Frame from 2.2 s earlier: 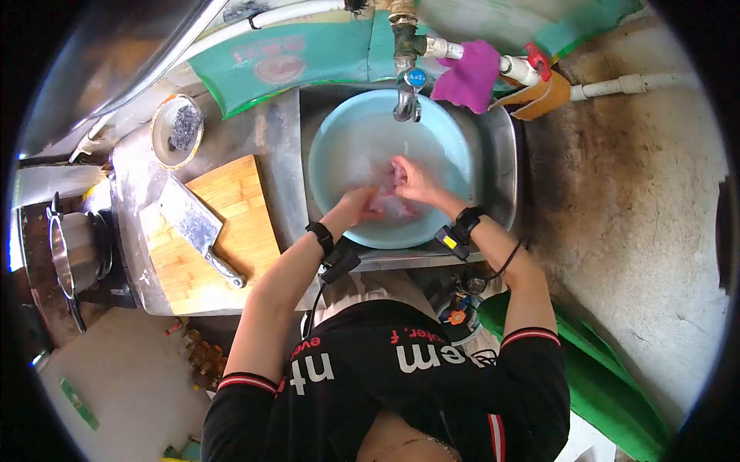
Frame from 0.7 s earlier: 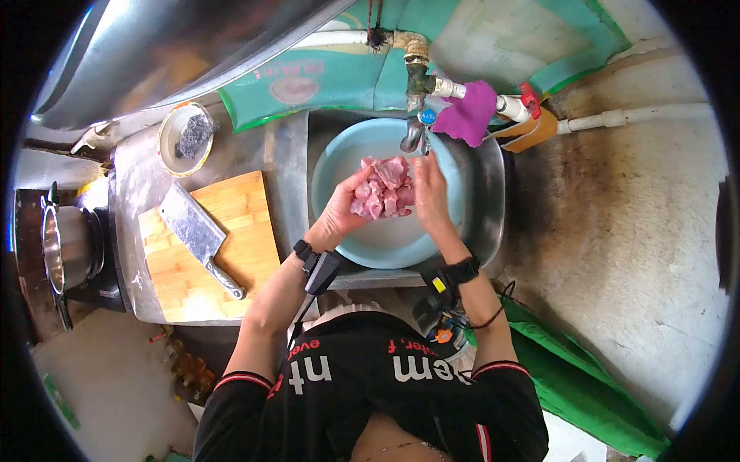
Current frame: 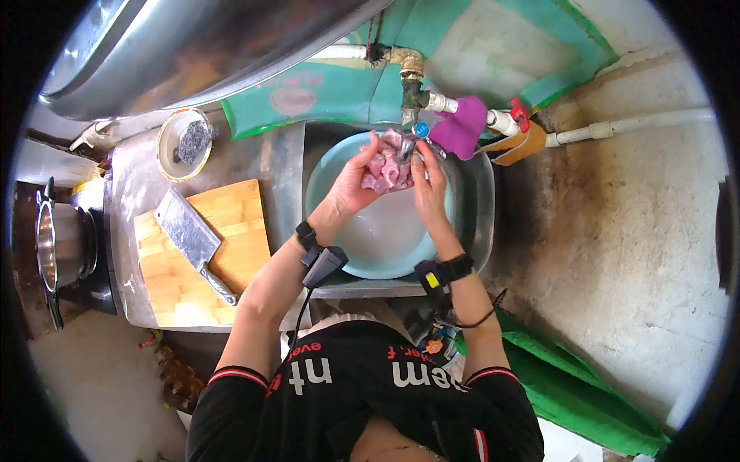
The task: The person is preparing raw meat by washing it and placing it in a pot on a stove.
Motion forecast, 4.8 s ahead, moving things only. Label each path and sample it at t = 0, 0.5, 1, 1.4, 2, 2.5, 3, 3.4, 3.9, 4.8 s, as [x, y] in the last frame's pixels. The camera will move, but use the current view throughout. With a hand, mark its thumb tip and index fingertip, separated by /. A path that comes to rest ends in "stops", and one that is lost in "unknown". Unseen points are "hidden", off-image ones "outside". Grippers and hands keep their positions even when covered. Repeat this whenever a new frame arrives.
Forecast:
large handful of raw meat chunks: [387, 165] [372, 152] [393, 184] [369, 202] [335, 233] [302, 261] [86, 325] [40, 279] hidden hidden
small handful of raw meat chunks: hidden hidden hidden hidden hidden hidden [375, 261] [357, 280] [338, 225] [333, 239]
left hand: [372, 135]/[399, 140] [354, 123]/[382, 125] [378, 152]/[406, 159] [354, 171]/[384, 180] [311, 206]/[340, 204] [273, 234]/[306, 230] [66, 316]/[78, 301] [29, 289]/[33, 272] [143, 249]/[173, 254] [330, 221]/[340, 221]
right hand: [415, 158]/[417, 140] [395, 148]/[392, 135] [424, 185]/[417, 157] [427, 155]/[418, 166] [396, 217]/[392, 201] [362, 234]/[353, 214] [364, 255]/[367, 256] [352, 260]/[355, 270] [333, 222]/[344, 207] [355, 241]/[352, 237]

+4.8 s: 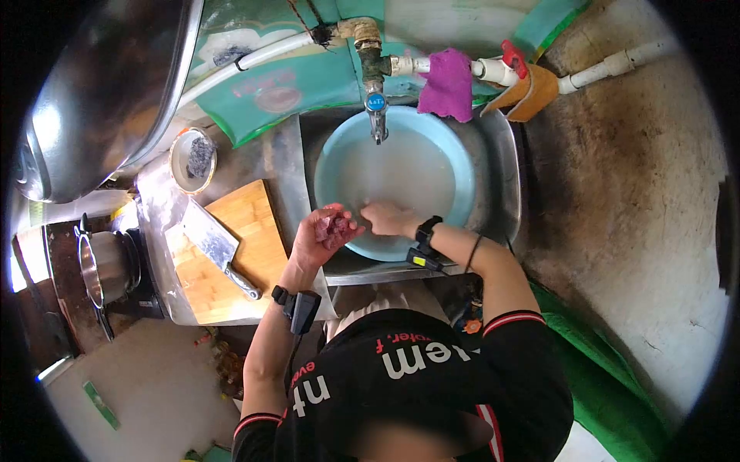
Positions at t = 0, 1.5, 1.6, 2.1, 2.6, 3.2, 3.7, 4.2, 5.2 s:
small handful of raw meat chunks: [334, 229] [360, 146] [364, 141] [371, 142] [321, 159] [314, 192] [326, 208] [312, 237] [104, 366]
left hand: [329, 210]/[339, 209] [331, 120]/[375, 120] [338, 114]/[378, 114] [357, 112]/[386, 121] [300, 135]/[325, 139] [289, 175]/[316, 174] [296, 183]/[328, 187] [285, 214]/[312, 218] [95, 364]/[98, 361]
right hand: [373, 224]/[370, 220] [386, 121]/[376, 84] [392, 121]/[376, 86] [410, 110]/[413, 114] [416, 162]/[419, 150] [383, 196]/[380, 188] [405, 231]/[398, 217] [391, 204]/[381, 189] [146, 311]/[143, 304]

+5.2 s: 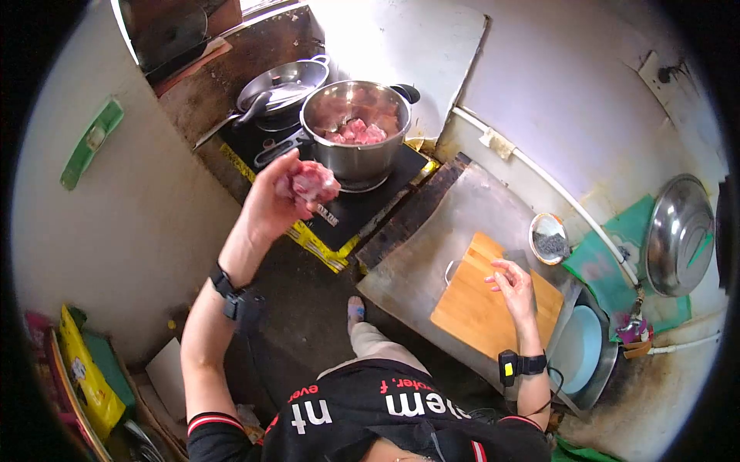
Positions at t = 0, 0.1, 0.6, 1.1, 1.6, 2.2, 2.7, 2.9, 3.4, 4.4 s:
small handful of raw meat chunks: [309, 184] [302, 146] [362, 111] hidden hidden hidden hidden hidden hidden hidden
left hand: [293, 149]/[318, 165] [290, 114]/[314, 132] [361, 101]/[360, 114] [256, 83]/[265, 93] [234, 159]/[242, 166] [243, 160]/[250, 167] [269, 186]/[266, 195] [286, 196]/[273, 203] [411, 302]/[402, 292] [615, 321]/[617, 330]
right hand: [497, 274]/[494, 264] [491, 258]/[489, 248] [468, 217]/[467, 207] [380, 112]/[377, 112] [356, 152]/[353, 152] [347, 118]/[342, 116] [397, 88]/[392, 89] [486, 159]/[478, 167] [528, 418]/[523, 431] [636, 333]/[640, 327]

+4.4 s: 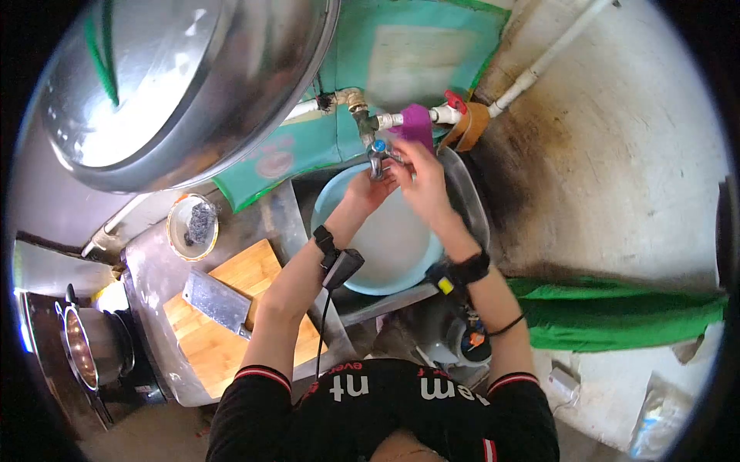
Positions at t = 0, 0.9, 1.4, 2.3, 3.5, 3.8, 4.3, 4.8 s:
left hand: [373, 160]/[391, 162] [393, 194]/[397, 189] [392, 208]/[387, 206] [373, 189]/[383, 194] [324, 259]/[336, 265] [334, 272]/[334, 271] stops
right hand: [390, 166]/[389, 149] [369, 198]/[367, 199] [352, 180]/[342, 198] [364, 210]/[366, 210] [328, 250]/[330, 252] [382, 168]/[383, 165] [378, 293]/[371, 287] [372, 183]/[362, 178]

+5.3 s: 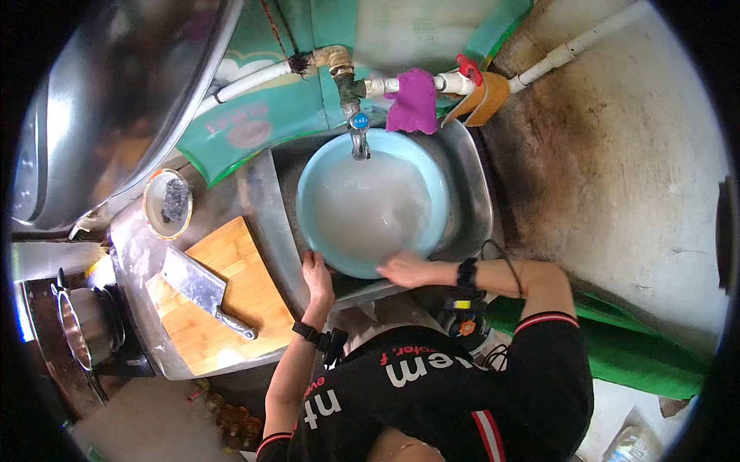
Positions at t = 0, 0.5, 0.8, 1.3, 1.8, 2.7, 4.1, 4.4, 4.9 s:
light blue plastic basin: [372, 204] [372, 204] [373, 206] [359, 219] [365, 230] [368, 226] [359, 226] stops
purple cleaning cloth: [413, 102] [413, 102] [413, 102] [413, 102] [413, 102] [413, 102] [304, 239] [319, 249] [372, 268]
left hand: [316, 251]/[319, 249] [318, 252]/[321, 249] [335, 251]/[327, 246] [314, 238]/[308, 227] [342, 195]/[334, 197] [305, 270]/[302, 255] [291, 243]/[295, 241] [323, 259]/[314, 256] [304, 263]/[300, 244]
right hand: [384, 275]/[394, 276] [374, 150]/[371, 148] [439, 189]/[449, 178] [414, 229]/[415, 223] [392, 250]/[388, 244] [430, 181]/[443, 161] [319, 275]/[307, 269] [351, 287]/[345, 288] [390, 262]/[381, 261]

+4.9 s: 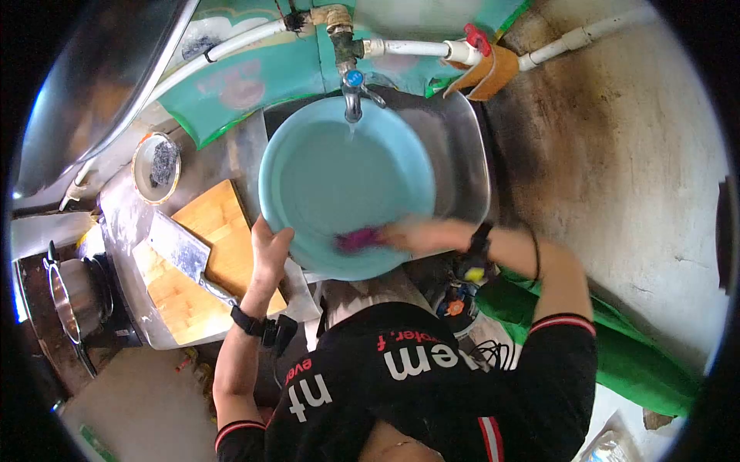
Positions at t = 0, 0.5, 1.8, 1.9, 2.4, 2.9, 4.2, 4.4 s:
light blue plastic basin: [347, 188] [346, 191] [332, 189] [333, 190] [333, 191] [333, 192] [343, 196] [348, 194]
purple cleaning cloth: [361, 238] [370, 159] [369, 204] [362, 164] [287, 218] [376, 207] [414, 66] [414, 66]
right hand: [380, 233]/[370, 231] [386, 159]/[374, 148] [372, 208]/[363, 204] [364, 172]/[357, 168] [287, 212]/[278, 204] [381, 195]/[377, 188] [354, 137]/[367, 160] [432, 174]/[444, 166]

